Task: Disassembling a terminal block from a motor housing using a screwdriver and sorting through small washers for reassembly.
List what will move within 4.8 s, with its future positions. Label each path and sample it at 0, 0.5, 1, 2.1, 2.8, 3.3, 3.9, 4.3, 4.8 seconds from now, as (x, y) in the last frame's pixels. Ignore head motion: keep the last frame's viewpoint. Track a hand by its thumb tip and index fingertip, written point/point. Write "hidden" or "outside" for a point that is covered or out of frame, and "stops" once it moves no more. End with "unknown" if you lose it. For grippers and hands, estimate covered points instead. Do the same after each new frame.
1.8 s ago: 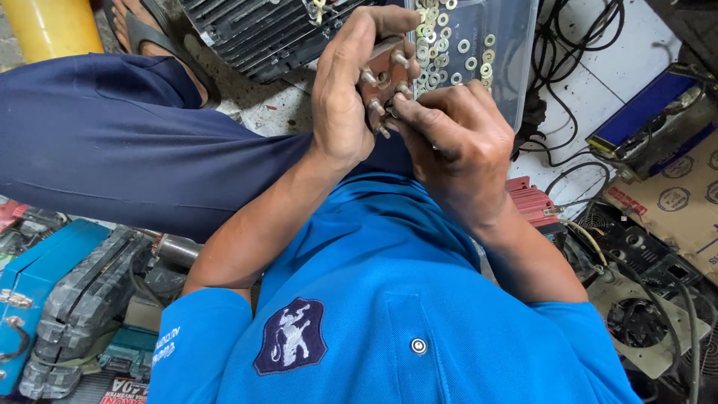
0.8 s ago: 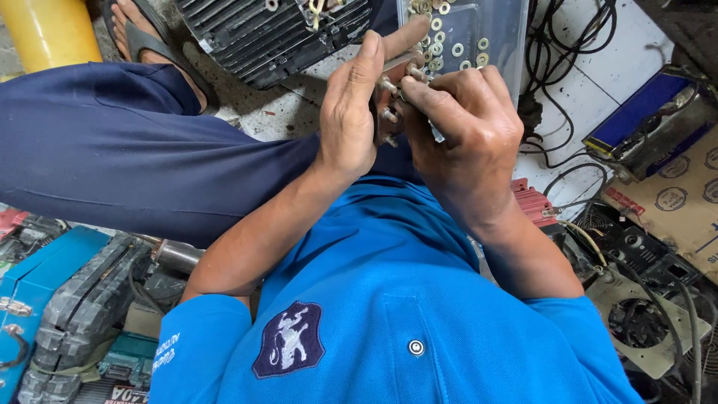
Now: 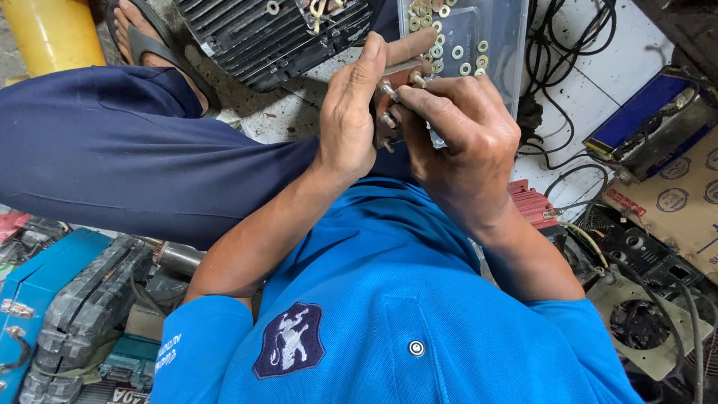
brown terminal block with metal studs: (393, 103) (393, 103) (395, 106) (386, 120) (386, 125) (408, 128) (424, 149) (421, 148) (413, 146)
small metal screw: (396, 97) (395, 96) (401, 96) (394, 115) (423, 111) (452, 119) (467, 139) (460, 140) (461, 143)
left hand: (369, 48)/(428, 37) (363, 48)/(424, 36) (375, 54)/(428, 28) (370, 71)/(410, 54) (369, 73)/(418, 66) (451, 134)/(454, 115) (456, 150)/(458, 127) (454, 150)/(450, 128) (449, 155)/(451, 134)
right hand: (401, 108)/(399, 91) (402, 108)/(400, 96) (411, 105)/(409, 85) (406, 123)/(409, 107) (423, 116)/(432, 102) (458, 124)/(457, 115) (449, 152)/(471, 140) (458, 152)/(466, 144) (464, 159)/(476, 146)

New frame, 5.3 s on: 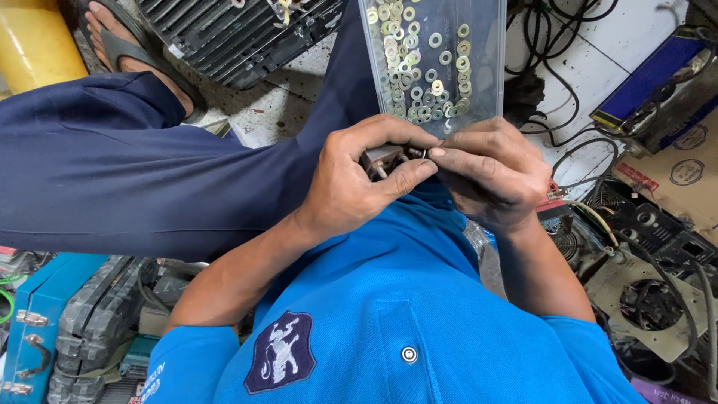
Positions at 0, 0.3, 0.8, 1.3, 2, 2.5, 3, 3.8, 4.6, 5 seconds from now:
brown terminal block with metal studs: (383, 163) (376, 159) (355, 135) (362, 146) (346, 129) (342, 123) (346, 127) (362, 137) (366, 113) (378, 116)
small metal screw: (418, 153) (424, 151) hidden hidden (396, 105) (401, 98) (405, 91) (403, 97) (410, 118) (389, 123)
small metal washer: hidden hidden hidden hidden (397, 101) (390, 91) (393, 95) (403, 92) (412, 116) (392, 122)
left hand: (428, 172)/(432, 147) (419, 163)/(424, 144) (391, 137)/(388, 90) (386, 136)/(387, 130) (390, 116)/(390, 100) (382, 106)/(381, 102) (384, 108)/(384, 105) (395, 109)/(396, 88) (331, 63)/(385, 41) (357, 76)/(392, 44)
right hand: (429, 165)/(432, 151) (438, 166)/(448, 158) (477, 42)/(478, 30) (454, 36)/(476, 52) (401, 104)/(412, 105) (431, 94)/(434, 81) (411, 102)/(418, 95) (404, 110)/(412, 109) (411, 123)/(421, 120) (400, 133)/(401, 124)

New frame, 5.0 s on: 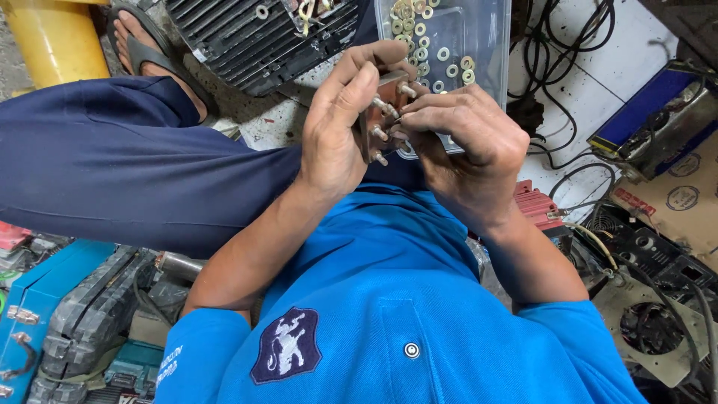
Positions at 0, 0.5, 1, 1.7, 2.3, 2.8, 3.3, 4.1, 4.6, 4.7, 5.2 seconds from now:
brown terminal block with metal studs: (385, 114) (395, 102) (393, 103) (394, 106) (407, 92) (408, 93) (376, 95) (343, 92) (344, 86) (342, 82) (370, 107)
small metal screw: (395, 121) (402, 113) (400, 99) (396, 98) (392, 96) (392, 96) (371, 91) (341, 84) (341, 83) hidden hidden
small metal washer: (398, 120) hidden hidden hidden hidden hidden hidden (341, 84) (341, 83) hidden hidden
left hand: (366, 75)/(399, 46) (380, 94)/(394, 61) (364, 81)/(395, 55) (368, 89)/(397, 60) (426, 137)/(384, 54) (422, 134)/(385, 67) (402, 119)/(385, 62) (316, 75)/(343, 46) (316, 72)/(340, 43) (319, 74)/(336, 42) (385, 133)/(396, 116)
right hand: (405, 131)/(407, 122) (404, 121)/(410, 113) (406, 111)/(405, 99) (399, 122)/(399, 104) (441, 145)/(414, 104) (428, 148)/(416, 106) (397, 139)/(391, 99) (435, 90)/(427, 70) (367, 123)/(369, 76) (368, 116)/(370, 77) (407, 91)/(354, 92)

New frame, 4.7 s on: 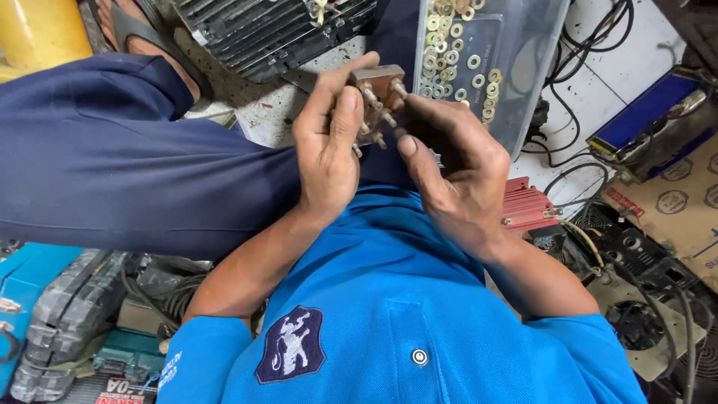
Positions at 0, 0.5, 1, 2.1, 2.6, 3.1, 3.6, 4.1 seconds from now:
brown terminal block with metal studs: (378, 103) (407, 134) (368, 113) (371, 104) (374, 96) (372, 96) (379, 117) (379, 116)
small metal screw: hidden hidden (460, 142) (430, 111) (469, 108) (444, 109) (441, 128) (443, 134)
left hand: (355, 95)/(373, 57) (418, 159)/(438, 150) (359, 109)/(361, 53) (428, 128)/(368, 51) (417, 118)/(374, 46) (421, 114)/(369, 43) (427, 137)/(388, 61) (430, 140)/(395, 56)
right hand: (403, 143)/(409, 101) (449, 119)/(390, 115) (491, 127)/(442, 92) (440, 117)/(434, 111) (489, 120)/(468, 63) (447, 123)/(461, 108) (437, 134)/(459, 111) (427, 163)/(457, 150)

